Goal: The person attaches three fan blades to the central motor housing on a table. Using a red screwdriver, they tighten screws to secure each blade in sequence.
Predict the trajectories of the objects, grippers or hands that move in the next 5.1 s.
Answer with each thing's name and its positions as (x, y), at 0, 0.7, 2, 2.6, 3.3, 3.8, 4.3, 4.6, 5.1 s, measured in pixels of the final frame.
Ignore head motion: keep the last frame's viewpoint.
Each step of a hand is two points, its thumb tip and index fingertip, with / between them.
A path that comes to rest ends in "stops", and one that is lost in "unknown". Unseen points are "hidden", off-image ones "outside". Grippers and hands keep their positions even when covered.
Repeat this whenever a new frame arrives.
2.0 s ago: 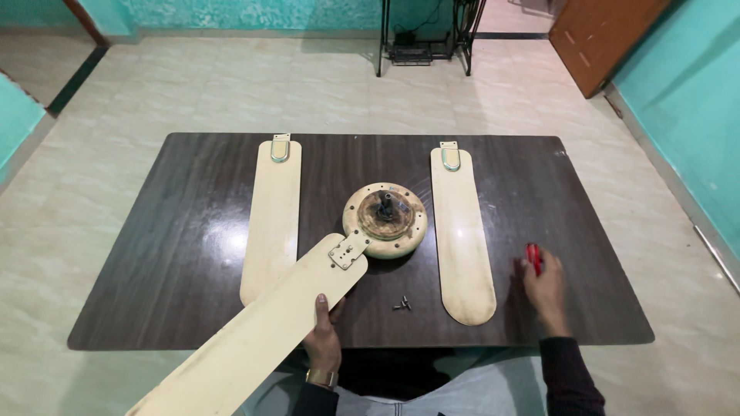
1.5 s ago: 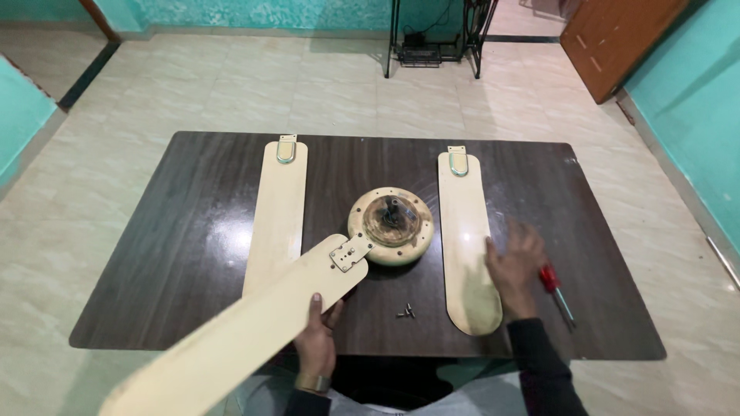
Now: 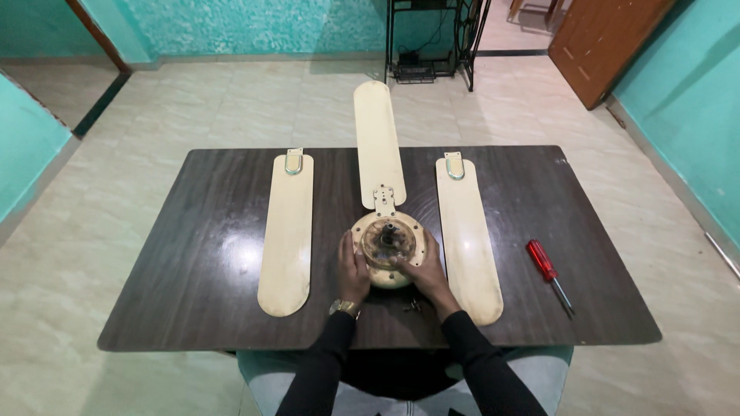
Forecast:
cream fan blade: (288, 233) (288, 233) (288, 235) (254, 305) (249, 317) (235, 317) stops
left hand: (357, 249)/(349, 231) (359, 248)/(351, 229) (305, 272)/(287, 253) (183, 332)/(182, 337) (295, 336)/(308, 339) (297, 297)/(293, 290) (298, 299)/(292, 291) (300, 297)/(296, 292) (301, 295)/(301, 297)
right hand: (392, 261)/(423, 229) (396, 262)/(427, 230) (397, 257)/(431, 226) (369, 276)/(381, 262) (327, 283)/(320, 279) (326, 284)/(317, 281) (424, 306)/(424, 295) (426, 318)/(420, 315) (427, 319)/(421, 314)

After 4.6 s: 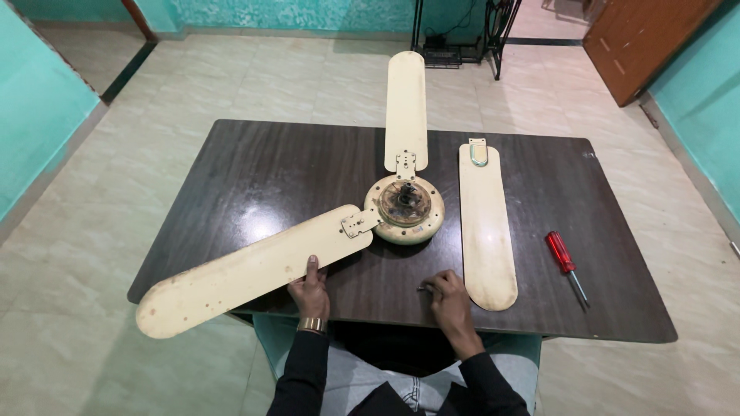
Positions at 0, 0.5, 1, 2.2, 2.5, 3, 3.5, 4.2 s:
small metal screw: hidden hidden (430, 281) (376, 221) hidden hidden hidden hidden
right hand: (432, 285)/(427, 282) (434, 286)/(428, 281) (437, 287)/(435, 278) (377, 224)/(377, 219) (376, 222)/(378, 213) (368, 218)/(384, 218) (373, 219)/(380, 211) (376, 221)/(379, 211)

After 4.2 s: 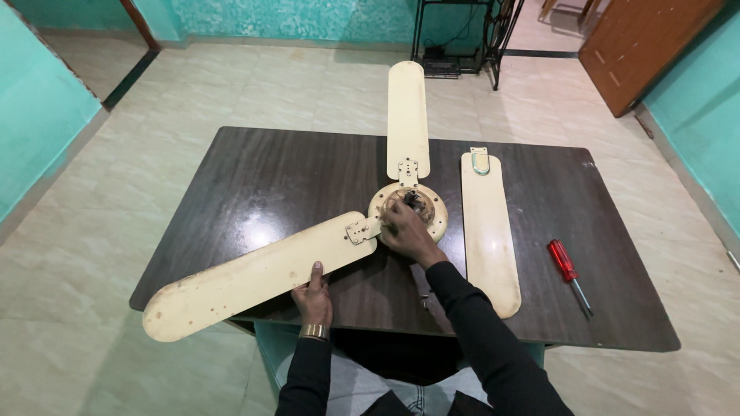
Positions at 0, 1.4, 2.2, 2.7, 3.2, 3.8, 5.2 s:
right hand: (382, 230)/(385, 220) (378, 230)/(392, 226) (379, 228)/(390, 224) (383, 230)/(388, 224) (381, 228)/(390, 224) (415, 236)/(411, 232) (379, 220)/(371, 213)

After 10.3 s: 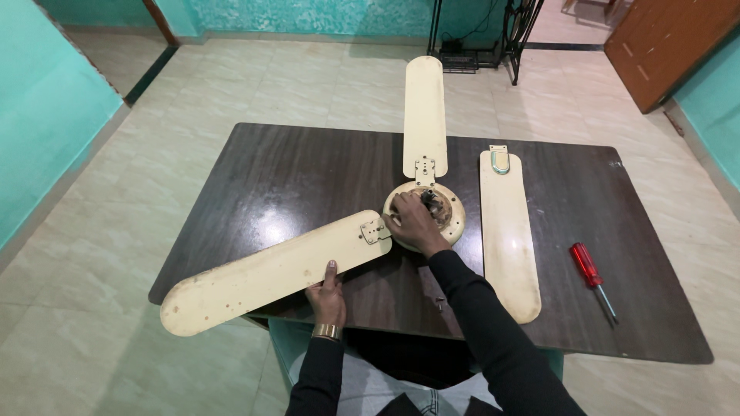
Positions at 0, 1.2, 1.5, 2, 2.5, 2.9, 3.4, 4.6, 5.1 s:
red-handled screwdriver: (592, 277) (592, 277) (592, 277) (592, 277) (592, 277) (592, 277) (592, 277) (589, 270) (578, 201)
right hand: (387, 216)/(394, 209) (389, 216)/(395, 212) (390, 216)/(397, 212) (430, 262)/(427, 251) (443, 296)/(435, 290) (426, 245)/(423, 236) (437, 232)/(436, 226) (567, 268)/(588, 248) (567, 206)/(606, 175)

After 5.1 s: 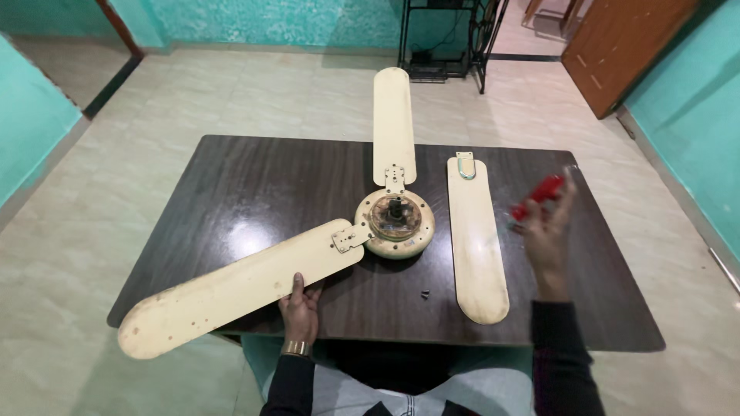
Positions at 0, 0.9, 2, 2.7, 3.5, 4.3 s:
red-handled screwdriver: (536, 201) (367, 201) (359, 200) (366, 203) (364, 190) (355, 194)
right hand: (528, 206)/(561, 176) (361, 208)/(375, 181) (357, 207)/(366, 184) (357, 209)/(370, 184) (362, 196)/(371, 168) (360, 199)/(362, 170)

